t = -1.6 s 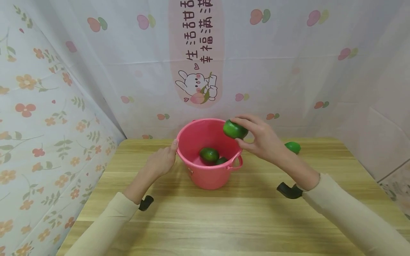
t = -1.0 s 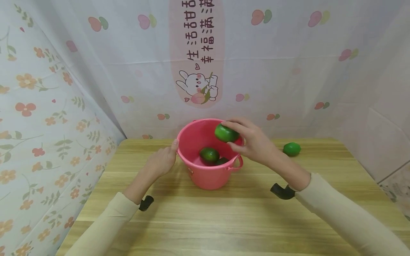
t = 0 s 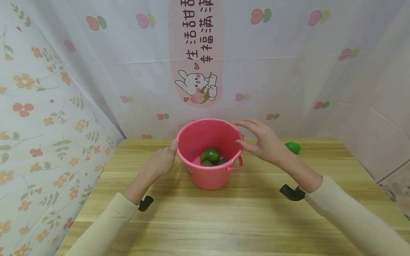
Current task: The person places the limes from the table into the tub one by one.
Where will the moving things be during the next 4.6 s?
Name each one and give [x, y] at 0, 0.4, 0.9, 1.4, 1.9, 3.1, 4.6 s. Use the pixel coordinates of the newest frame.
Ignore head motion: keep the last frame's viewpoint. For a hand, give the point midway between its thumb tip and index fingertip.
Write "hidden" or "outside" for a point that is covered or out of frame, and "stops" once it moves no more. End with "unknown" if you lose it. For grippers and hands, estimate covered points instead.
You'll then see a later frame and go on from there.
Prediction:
right hand: [238, 135] [248, 134] [256, 135] [266, 138] [272, 140] [286, 145] [300, 150]

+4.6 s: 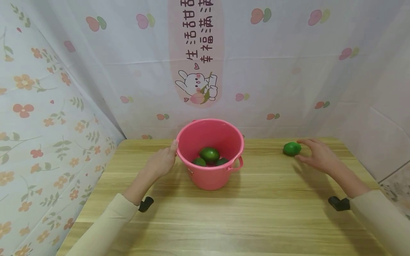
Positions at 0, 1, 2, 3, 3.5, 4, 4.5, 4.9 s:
small bright green lime: [292, 149] [291, 149] [291, 149] [297, 148] [299, 147] [296, 146] [290, 143] [284, 139]
right hand: [300, 150] [291, 149] [291, 149] [296, 148] [299, 148] [296, 147] [289, 144] [283, 140]

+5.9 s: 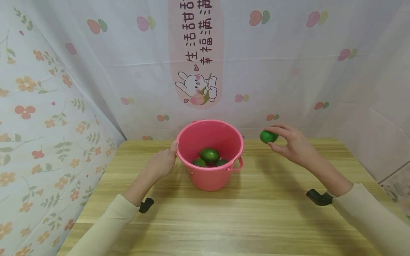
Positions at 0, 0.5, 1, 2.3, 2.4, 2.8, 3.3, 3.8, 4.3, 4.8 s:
small bright green lime: [268, 136] [264, 136] [259, 134] [243, 130] [242, 130] [238, 130] [234, 132] [223, 135] [197, 153] [197, 153]
right hand: [270, 138] [267, 137] [262, 137] [248, 134] [247, 134] [240, 134] [236, 136] [227, 138] [231, 138] [249, 140]

